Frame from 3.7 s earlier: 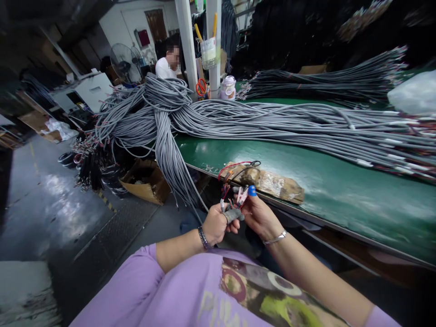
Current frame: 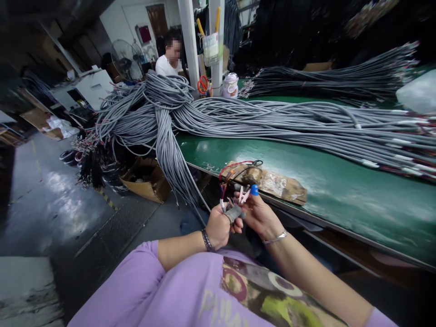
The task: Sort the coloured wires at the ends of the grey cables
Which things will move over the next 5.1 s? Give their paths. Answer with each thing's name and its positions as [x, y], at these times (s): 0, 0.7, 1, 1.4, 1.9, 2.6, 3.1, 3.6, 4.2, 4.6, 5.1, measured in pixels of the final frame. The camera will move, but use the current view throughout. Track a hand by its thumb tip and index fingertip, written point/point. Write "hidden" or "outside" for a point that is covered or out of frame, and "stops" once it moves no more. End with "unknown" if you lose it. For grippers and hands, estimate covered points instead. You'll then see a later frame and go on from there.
grey cable with coloured wire ends: [223, 204] [220, 207] [223, 210] [217, 211] [216, 208] [220, 207] [212, 209] [219, 215] stops
left hand: [242, 205]/[240, 213] [236, 207]/[232, 215] [239, 211]/[233, 218] [236, 215]/[230, 215] [236, 213]/[234, 211] [239, 213]/[236, 213] [231, 214]/[228, 218] [238, 219]/[235, 226] [237, 217]/[233, 222] stops
right hand: [253, 186]/[238, 194] [254, 203]/[239, 207] [242, 212]/[241, 214] [241, 213]/[241, 217] [252, 188]/[240, 194] [256, 188]/[241, 197] [243, 216]/[235, 212] [237, 219]/[238, 220] [235, 217]/[237, 219] stops

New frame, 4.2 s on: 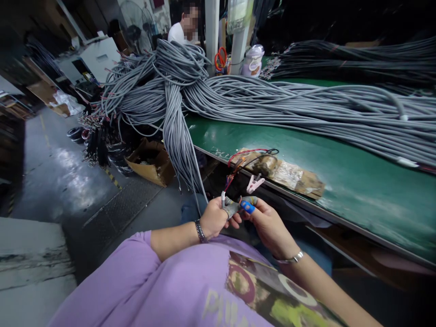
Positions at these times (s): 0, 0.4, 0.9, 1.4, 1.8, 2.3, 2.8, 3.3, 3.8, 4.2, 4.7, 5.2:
grey cable with coloured wire ends: [223, 199] [223, 199] [223, 199] [222, 198] [224, 199] [224, 191] [230, 189] [226, 192] [225, 189] [228, 189] [221, 193] [226, 199]
left hand: [243, 204]/[238, 209] [242, 204]/[236, 209] [242, 202]/[236, 209] [240, 200]/[234, 207] [242, 203]/[235, 209] [245, 196]/[236, 203] [253, 193]/[243, 202] [248, 196]/[238, 204] [246, 192]/[237, 199] [249, 191]/[239, 200] [242, 197]/[234, 204] [244, 204]/[236, 209]
right hand: [242, 204]/[243, 206] [242, 202]/[243, 208] [241, 201]/[242, 206] [243, 201]/[244, 206] [240, 200]/[241, 204] [269, 182]/[251, 191] [263, 174]/[249, 184] [262, 177]/[252, 184] [265, 178]/[255, 186] [263, 175]/[250, 181] [264, 182]/[252, 189] [245, 198]/[249, 201]

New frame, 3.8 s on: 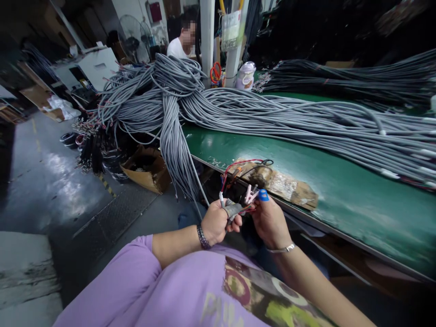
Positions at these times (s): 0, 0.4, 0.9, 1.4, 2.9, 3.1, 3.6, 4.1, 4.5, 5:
grey cable with coloured wire ends: [222, 200] [225, 200] [219, 205] [224, 211] [222, 209] [218, 208] [221, 209] [223, 213] [242, 227] [241, 230]
left hand: [243, 204]/[235, 211] [246, 203]/[236, 211] [240, 209]/[231, 216] [242, 216]/[234, 220] [238, 209]/[239, 212] [236, 211]/[239, 211] [242, 212]/[242, 222] [240, 217]/[235, 218] [250, 243]/[246, 231] [258, 246]/[245, 240]
right hand: [261, 189]/[251, 197] [259, 186]/[247, 191] [261, 193]/[248, 200] [242, 209]/[246, 213] [276, 202]/[260, 207] [281, 207]/[258, 209] [229, 248]/[223, 231] [242, 224]/[238, 224] [245, 227]/[246, 226] [247, 231]/[250, 232]

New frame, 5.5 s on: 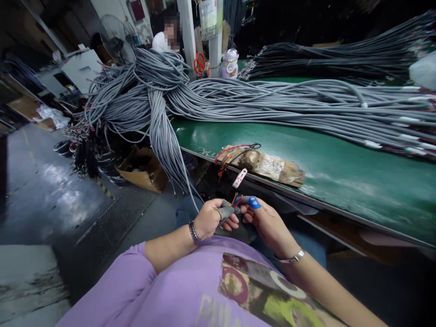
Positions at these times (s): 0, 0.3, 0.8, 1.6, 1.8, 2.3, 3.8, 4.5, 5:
grey cable with coloured wire ends: [233, 205] [229, 209] [230, 204] [229, 203] [226, 206] [228, 202] [227, 197] [232, 195] [230, 201]
left hand: [237, 208]/[233, 213] [244, 219]/[236, 218] [240, 209]/[232, 213] [236, 206]/[231, 213] [237, 210]/[233, 216] [232, 201]/[228, 209] [232, 196]/[226, 205] [236, 194]/[234, 197] [237, 198]/[231, 206]
right hand: [246, 199]/[242, 207] [231, 208]/[234, 210] [234, 203]/[238, 207] [236, 202]/[236, 204] [231, 203]/[230, 203] [238, 198]/[241, 203] [250, 177]/[244, 186] [247, 166]/[235, 177] [250, 168]/[234, 179]

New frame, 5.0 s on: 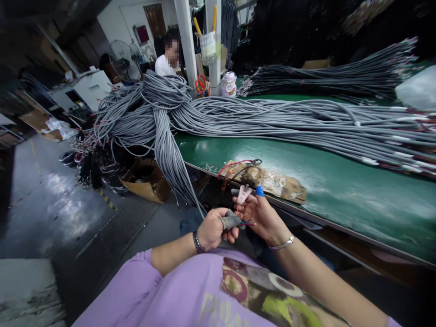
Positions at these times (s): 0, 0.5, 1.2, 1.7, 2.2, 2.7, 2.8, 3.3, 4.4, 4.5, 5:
grey cable with coloured wire ends: [235, 218] [234, 211] [233, 213] [233, 210] [233, 216] [233, 229] [233, 222] [234, 222] [231, 216] stops
left hand: [241, 216]/[236, 223] [240, 210]/[235, 217] [237, 212]/[233, 220] [239, 208]/[236, 215] [240, 215]/[234, 223] [256, 239]/[246, 240] [250, 226]/[243, 233] [252, 231]/[246, 237] [241, 217]/[237, 230] stops
right hand: [253, 185]/[238, 195] [251, 185]/[239, 195] [250, 186]/[241, 194] [249, 186]/[241, 193] [250, 194]/[239, 205] [237, 225]/[238, 227] [244, 217]/[239, 214] [238, 218]/[240, 220] [236, 213]/[236, 215] [235, 213]/[236, 216] [241, 211]/[238, 209]

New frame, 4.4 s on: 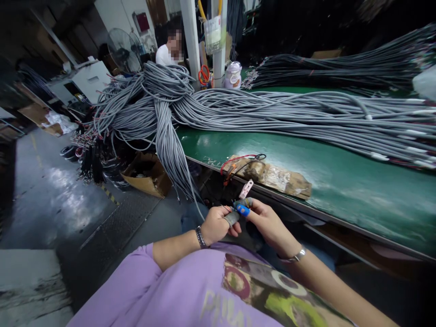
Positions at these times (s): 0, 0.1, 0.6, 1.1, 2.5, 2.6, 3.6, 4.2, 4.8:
left hand: [244, 212]/[239, 225] [244, 212]/[239, 226] [245, 214]/[237, 225] [247, 216]/[237, 227] [239, 204]/[242, 216] [241, 203]/[246, 215] stops
right hand: [238, 207]/[239, 210] [238, 208]/[238, 211] [244, 206]/[241, 203] [238, 208]/[239, 201] [253, 182]/[242, 191] [250, 182]/[242, 191] [254, 177]/[241, 187] [251, 183]/[242, 190] [253, 179]/[242, 188]

